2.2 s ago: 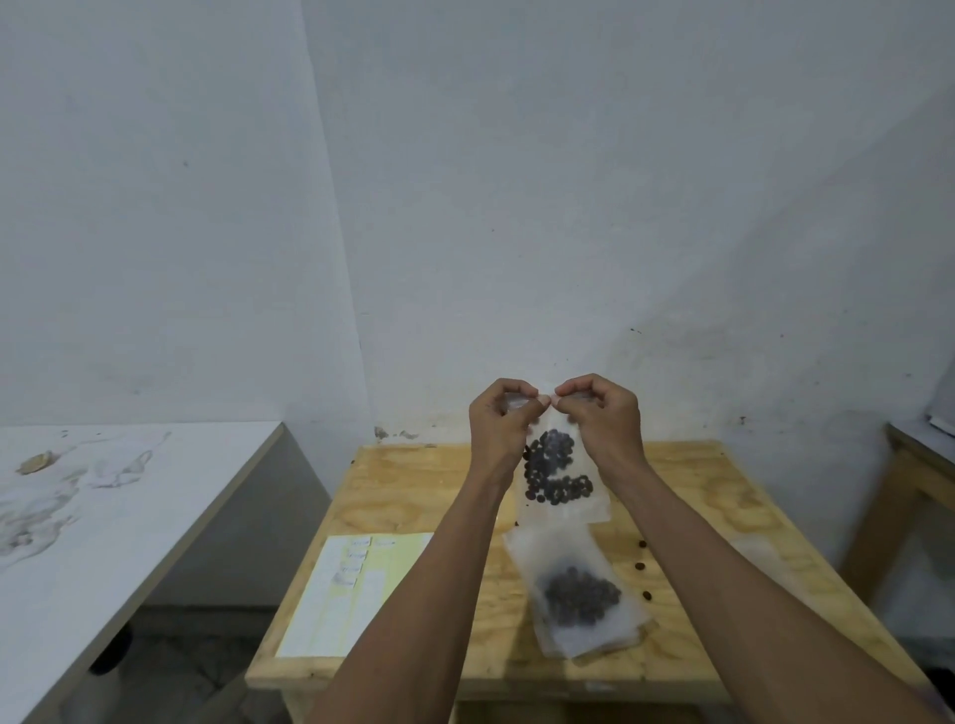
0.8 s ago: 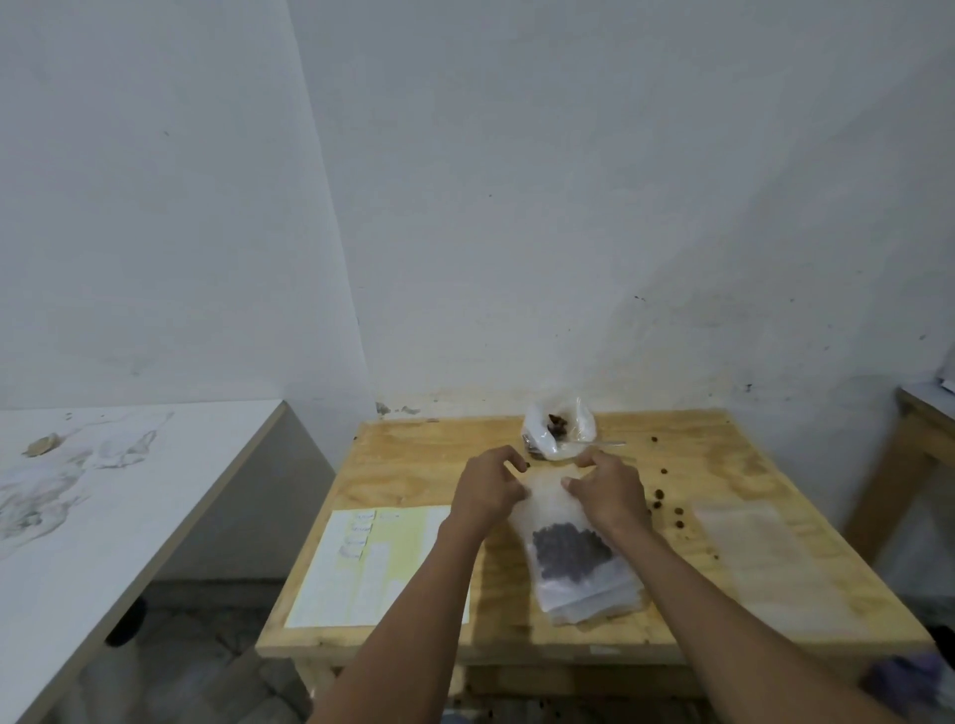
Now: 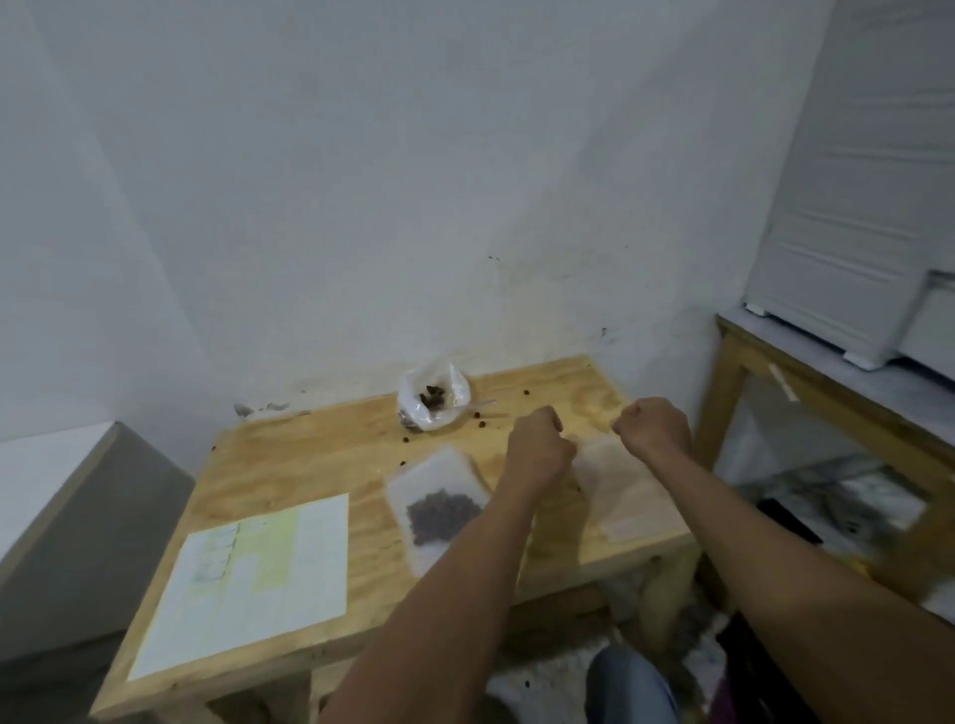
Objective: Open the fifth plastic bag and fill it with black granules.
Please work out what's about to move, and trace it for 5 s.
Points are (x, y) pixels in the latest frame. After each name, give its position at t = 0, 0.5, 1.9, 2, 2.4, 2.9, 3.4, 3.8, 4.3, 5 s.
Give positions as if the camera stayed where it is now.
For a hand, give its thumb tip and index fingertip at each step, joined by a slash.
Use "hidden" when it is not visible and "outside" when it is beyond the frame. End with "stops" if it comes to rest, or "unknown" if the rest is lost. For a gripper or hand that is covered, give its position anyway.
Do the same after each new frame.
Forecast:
translucent zip pouch: (624, 485) (650, 477) (348, 416) (349, 418) (331, 397) (353, 384) (339, 357) (310, 366) (326, 425) (381, 385)
left hand: (561, 443)/(558, 433) (573, 442)/(559, 443) (404, 352)/(387, 340) (397, 364)/(387, 344) (392, 357)/(400, 349) (402, 364)/(411, 344) (422, 356)/(410, 311) (426, 373)/(376, 299) (415, 388)/(363, 350) (441, 379)/(419, 387)
right hand: (620, 423)/(625, 434) (630, 437)/(637, 447) (415, 354)/(424, 339) (416, 359)/(425, 343) (421, 351)/(404, 348) (427, 354)/(412, 338) (448, 317)/(422, 297) (430, 341)/(401, 329) (456, 351)/(453, 346) (466, 396)/(465, 395)

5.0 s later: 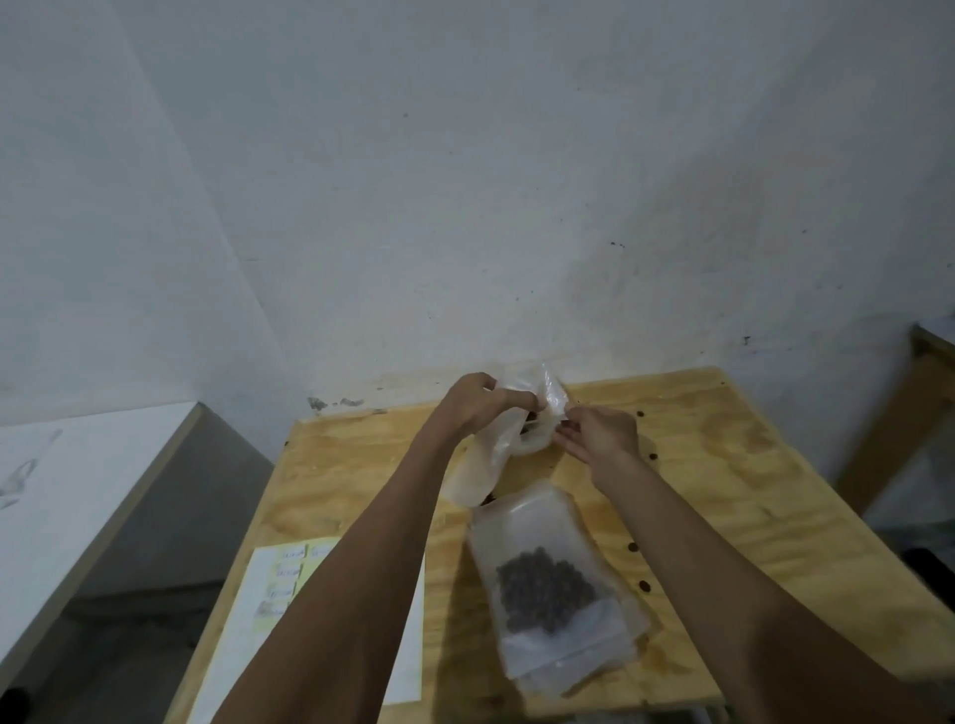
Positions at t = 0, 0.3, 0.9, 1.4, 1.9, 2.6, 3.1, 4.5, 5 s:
translucent zip pouch: (486, 451) (483, 444) (482, 442) (500, 420) (479, 456) (465, 459) (479, 467) (471, 467) (470, 459)
metal spoon: (564, 422) (550, 411) (565, 417) (570, 421) (572, 420) (559, 391) (560, 417) (587, 385) (578, 388)
left hand: (542, 401)/(511, 401) (527, 397)/(498, 409) (534, 392)/(521, 394) (529, 372)/(529, 379) (531, 410)/(511, 388) (524, 434)/(474, 372) (536, 420)/(502, 388) (529, 448)/(486, 386) (524, 424)/(477, 370)
right hand: (567, 416)/(565, 415) (543, 410)/(539, 409) (570, 413)/(568, 411) (574, 420)/(565, 420) (585, 426)/(577, 418) (571, 382)/(561, 389) (568, 415)/(570, 412) (607, 378)/(603, 382) (599, 381)/(591, 383)

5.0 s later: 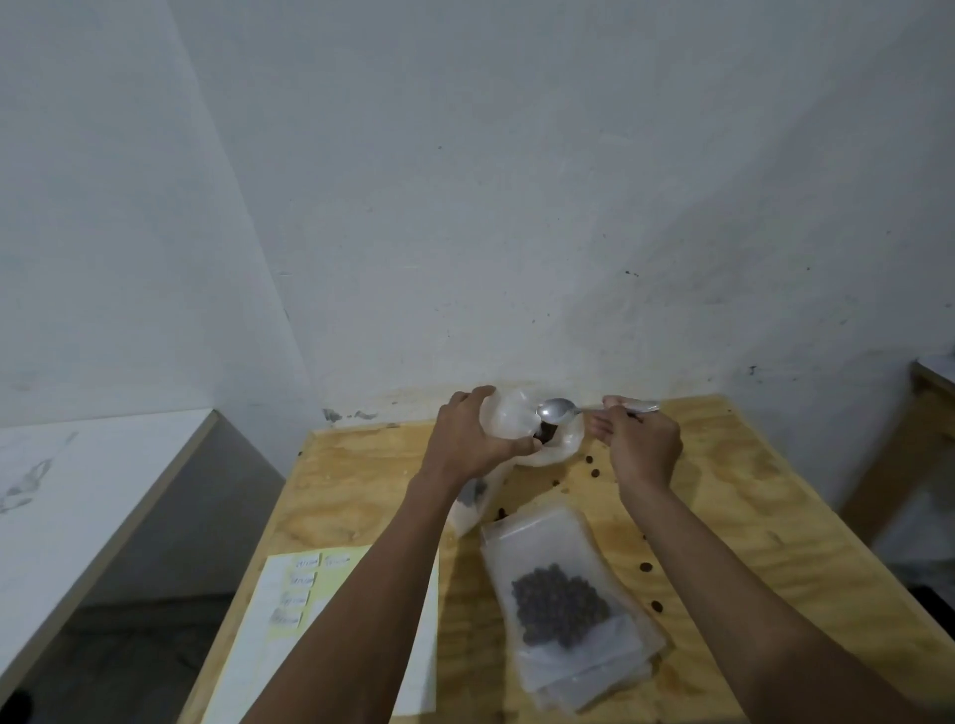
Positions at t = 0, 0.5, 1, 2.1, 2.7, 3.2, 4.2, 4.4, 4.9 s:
translucent zip pouch: (485, 475) (510, 458) (508, 466) (489, 492) (505, 476) (537, 455) (545, 436) (524, 446) (509, 478)
crumpled white plastic supply bag: (551, 433) (555, 426) (561, 423) (583, 420) (583, 420) (594, 417) (604, 418) (596, 418) (591, 428)
metal spoon: (594, 409) (579, 432) (591, 440) (627, 437) (588, 410) (627, 420) (634, 435) (636, 432) (643, 396)
left hand: (541, 442)/(493, 388) (560, 409)/(517, 419) (562, 420)/(530, 397) (548, 465)/(505, 404) (573, 450)/(528, 381) (598, 424)/(572, 388) (601, 404)/(579, 402) (580, 420)/(563, 409) (574, 462)/(543, 404)
right hand: (613, 403)/(605, 405) (577, 430)/(577, 432) (593, 438)/(589, 437) (646, 446)/(639, 441) (608, 398)/(592, 404) (634, 415)/(627, 414) (638, 439)/(632, 433) (650, 438)/(640, 431) (665, 395)/(649, 396)

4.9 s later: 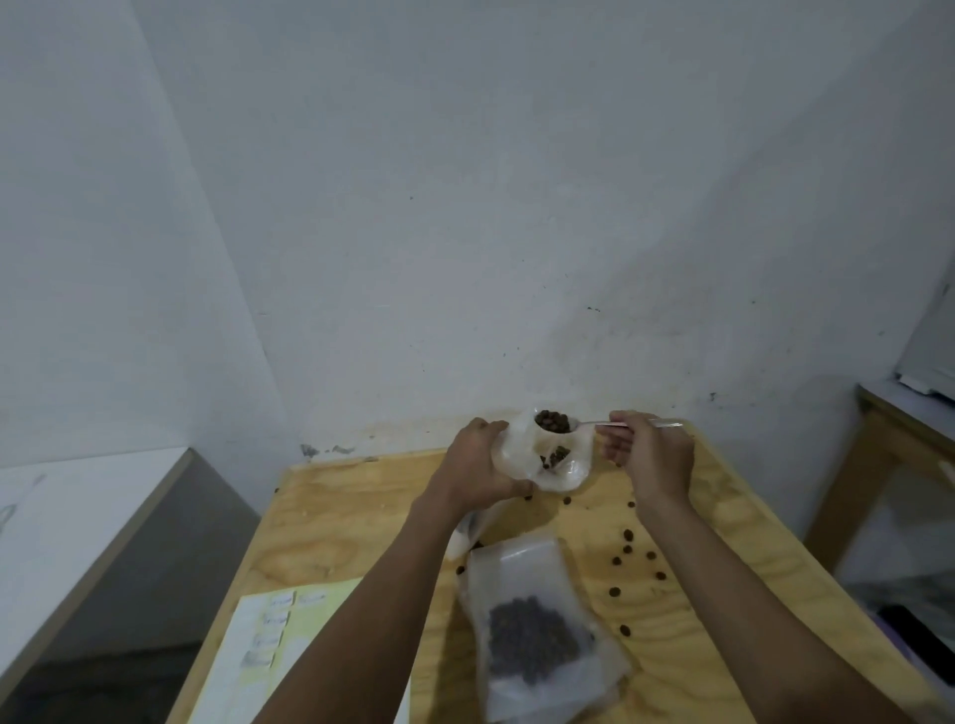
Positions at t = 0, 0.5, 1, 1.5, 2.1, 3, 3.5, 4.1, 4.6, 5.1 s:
translucent zip pouch: (482, 508) (493, 490) (520, 481) (555, 453) (501, 476) (482, 498) (509, 475) (526, 464) (502, 482) (490, 494)
crumpled white plastic supply bag: (557, 457) (557, 457) (573, 442) (578, 437) (557, 448) (539, 455) (554, 446) (559, 438) (553, 438) (550, 445)
metal spoon: (606, 424) (604, 430) (598, 445) (606, 461) (609, 456) (592, 411) (588, 450) (589, 458) (606, 448) (593, 420)
left hand: (543, 489)/(514, 435) (545, 460)/(510, 410) (571, 443)/(544, 437) (607, 405)/(565, 412) (557, 452)/(538, 420) (532, 453)/(502, 418) (554, 437)/(534, 435) (574, 428)/(563, 412) (547, 456)/(528, 413) (544, 466)/(514, 408)
right hand: (626, 423)/(612, 424) (628, 420)/(610, 423) (610, 449)/(603, 440) (612, 460)/(604, 458) (619, 460)/(611, 455) (613, 405)/(596, 405) (587, 447)/(581, 439) (600, 455)/(586, 453) (617, 451)/(607, 447) (611, 410)/(595, 415)

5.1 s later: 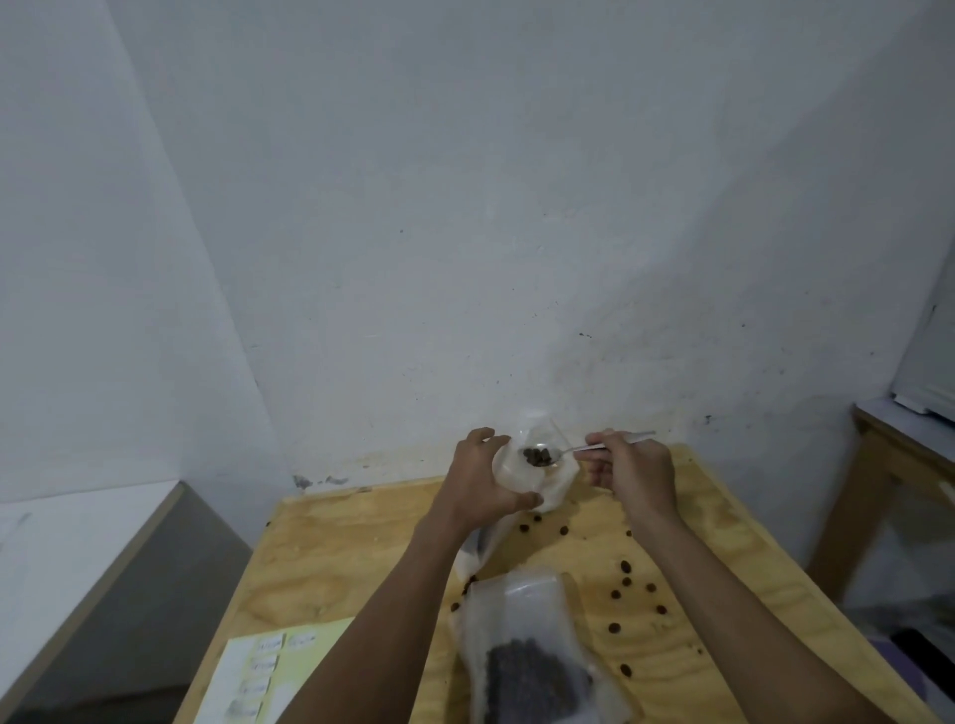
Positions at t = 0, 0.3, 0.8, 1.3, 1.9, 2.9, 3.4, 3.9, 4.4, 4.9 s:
translucent zip pouch: (485, 525) (476, 514) (500, 494) (514, 471) (467, 518) (458, 507) (482, 488) (496, 475) (457, 515) (453, 529)
crumpled white plastic supply bag: (545, 473) (545, 473) (541, 465) (547, 461) (530, 471) (513, 481) (532, 476) (533, 478) (516, 490) (488, 486)
metal spoon: (586, 448) (592, 429) (564, 458) (577, 468) (587, 465) (543, 446) (569, 473) (568, 488) (572, 482) (551, 434)
left hand: (539, 496)/(508, 436) (527, 475)/(494, 436) (544, 457)/(525, 457) (545, 434)/(533, 441) (515, 488)/(497, 443) (494, 458)/(479, 447) (517, 447)/(499, 451) (545, 432)/(507, 439) (502, 486)/(496, 472) (503, 496)/(466, 440)
right hand: (605, 438)/(588, 443) (619, 421)/(597, 423) (569, 458)/(561, 450) (581, 468)/(572, 465) (599, 461)/(586, 463) (554, 433)/(542, 437) (581, 463)/(570, 467) (578, 482)/(564, 490) (586, 483)/(576, 483) (575, 424)/(557, 431)

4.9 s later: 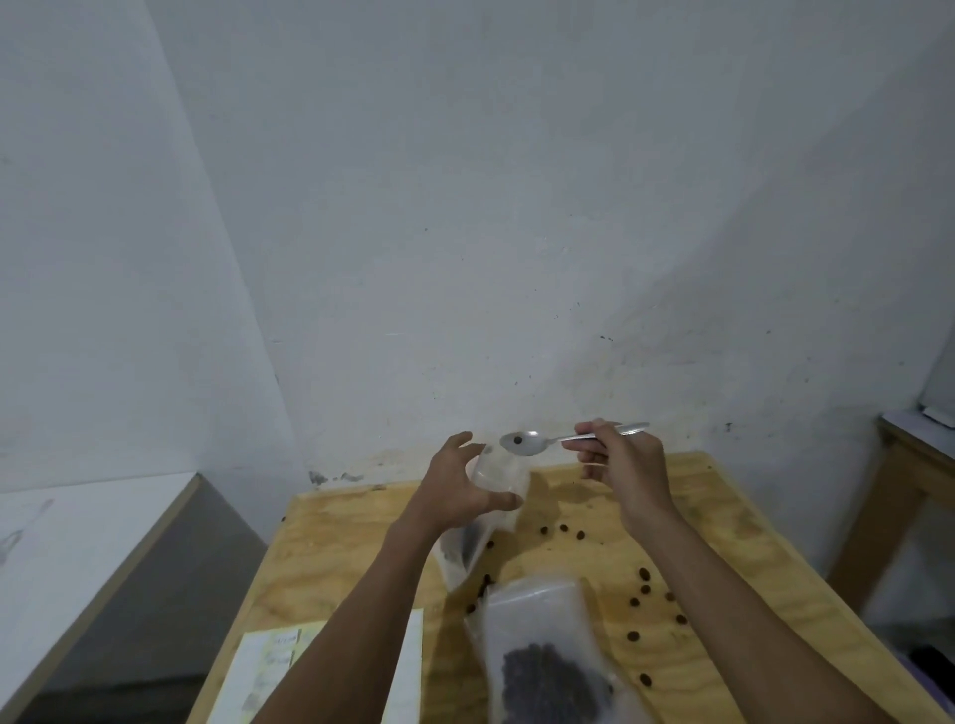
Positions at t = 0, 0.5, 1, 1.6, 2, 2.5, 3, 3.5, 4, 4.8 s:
translucent zip pouch: (470, 530) (441, 523) (448, 538) (436, 541) (445, 539) (494, 491) (466, 510) (446, 545) (481, 496) (440, 542)
crumpled white plastic supply bag: (506, 488) (494, 492) (522, 498) (521, 495) (522, 492) (546, 488) (538, 487) (528, 499) stops
metal spoon: (571, 437) (551, 439) (544, 491) (553, 493) (557, 494) (569, 505) (569, 500) (577, 499) (562, 505) (579, 501)
left hand: (521, 499)/(484, 441) (490, 478)/(471, 452) (498, 500)/(474, 500) (488, 511)/(466, 481) (497, 498)/(469, 484) (555, 449)/(529, 459) (520, 480)/(503, 465) (496, 507)/(484, 501) (512, 464)/(498, 472) (487, 514)/(486, 498)
right hand: (597, 427)/(578, 434) (570, 425)/(553, 430) (553, 478)/(544, 486) (564, 490)/(553, 482) (573, 482)/(561, 486) (580, 503)/(568, 502) (575, 505)/(568, 500) (595, 505)/(582, 493) (567, 497)/(555, 505) (593, 503)/(578, 498)

